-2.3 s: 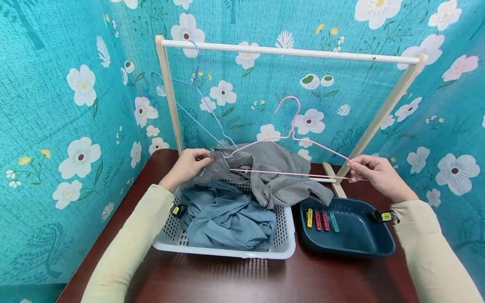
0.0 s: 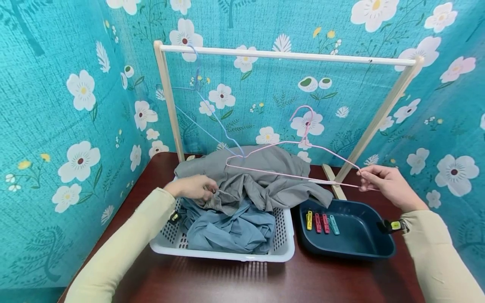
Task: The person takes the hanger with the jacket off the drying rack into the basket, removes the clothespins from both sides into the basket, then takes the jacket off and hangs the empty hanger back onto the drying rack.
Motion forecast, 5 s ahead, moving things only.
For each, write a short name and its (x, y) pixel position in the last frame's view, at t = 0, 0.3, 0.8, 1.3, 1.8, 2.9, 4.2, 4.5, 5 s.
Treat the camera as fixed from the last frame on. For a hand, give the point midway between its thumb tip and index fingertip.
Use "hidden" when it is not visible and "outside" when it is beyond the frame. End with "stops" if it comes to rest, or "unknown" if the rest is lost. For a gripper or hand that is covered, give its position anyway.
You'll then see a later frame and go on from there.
pink wire hanger: (300, 158) (300, 154) (299, 140) (291, 128) (279, 108) (249, 109) (233, 107) stops
left hand: (216, 195) (198, 151) (177, 123) (182, 128) (182, 129) (181, 130) (182, 132) (182, 147) (184, 157)
right hand: (364, 174) (363, 172) (361, 162) (354, 150) (340, 132) (306, 126) (286, 133) (303, 148) (332, 165)

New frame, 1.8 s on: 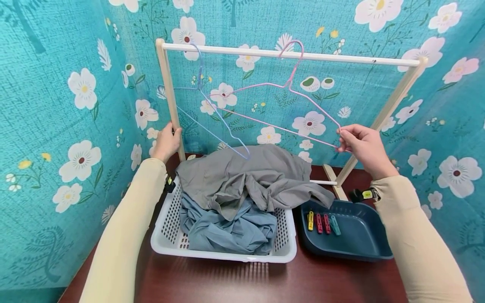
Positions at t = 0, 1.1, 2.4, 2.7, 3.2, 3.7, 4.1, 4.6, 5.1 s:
pink wire hanger: (282, 108) (251, 109) (235, 107) stops
left hand: (183, 128) (183, 130) (183, 132) (183, 146) (185, 157) (198, 159) (219, 156) (236, 173) (238, 171)
right hand: (343, 132) (308, 127) (289, 133) (305, 148) (334, 165) (324, 181) (311, 173) (295, 178) (286, 178)

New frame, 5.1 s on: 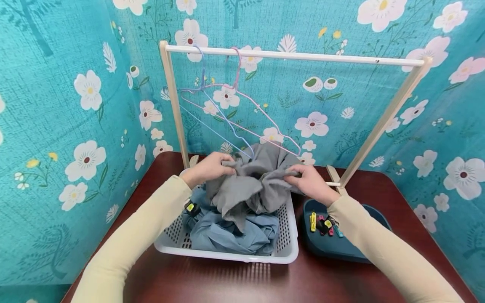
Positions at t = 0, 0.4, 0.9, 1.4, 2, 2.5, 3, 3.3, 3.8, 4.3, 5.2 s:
left hand: (240, 172) (249, 205) (229, 171) (218, 160) (244, 165) (242, 157) (244, 182) (254, 203) (244, 184) (225, 165) (242, 161)
right hand: (288, 178) (273, 197) (293, 173) (298, 175) (289, 175) (294, 157) (284, 168) (272, 190) (277, 183) (293, 170) (289, 177)

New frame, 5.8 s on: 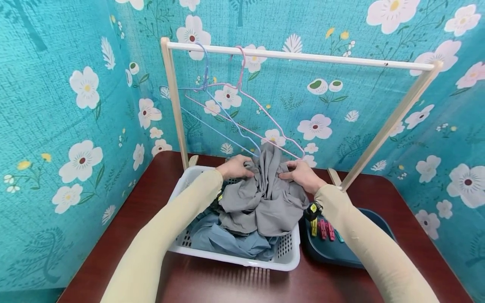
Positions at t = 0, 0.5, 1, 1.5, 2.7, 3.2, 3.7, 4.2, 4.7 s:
gray jacket: (264, 192) (262, 190) (260, 199) (260, 200) (260, 199) (258, 195) (256, 204) stops
left hand: (257, 171) (242, 169) (235, 197) (240, 184) (251, 168) (242, 157) (241, 174) (238, 188) (223, 160)
right hand: (283, 173) (285, 173) (272, 189) (275, 196) (286, 164) (284, 156) (275, 181) (272, 192) (298, 182)

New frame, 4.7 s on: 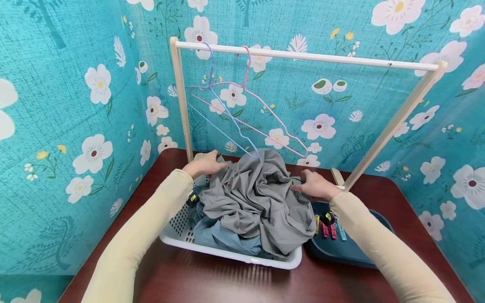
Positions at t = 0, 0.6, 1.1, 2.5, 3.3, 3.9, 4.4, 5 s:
left hand: (228, 158) (236, 163) (251, 163) (252, 199) (234, 160) (253, 162) (253, 167) (252, 171)
right hand: (301, 180) (292, 169) (278, 163) (267, 188) (293, 172) (278, 162) (270, 163) (269, 172)

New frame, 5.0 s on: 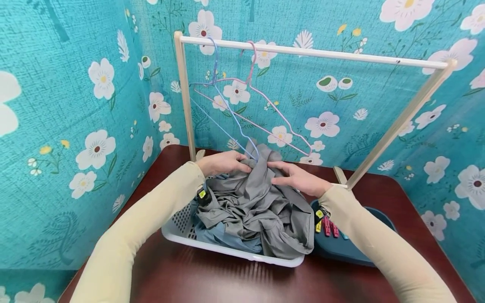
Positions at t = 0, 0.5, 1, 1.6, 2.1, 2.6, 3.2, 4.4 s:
gray jacket: (258, 204) (255, 210) (255, 208) (256, 211) (254, 210) (248, 211) stops
left hand: (256, 169) (253, 195) (248, 175) (269, 168) (243, 178) (237, 205) (235, 208) (245, 202)
right hand: (273, 170) (264, 186) (276, 185) (298, 209) (296, 216) (275, 205) (260, 210) (259, 207)

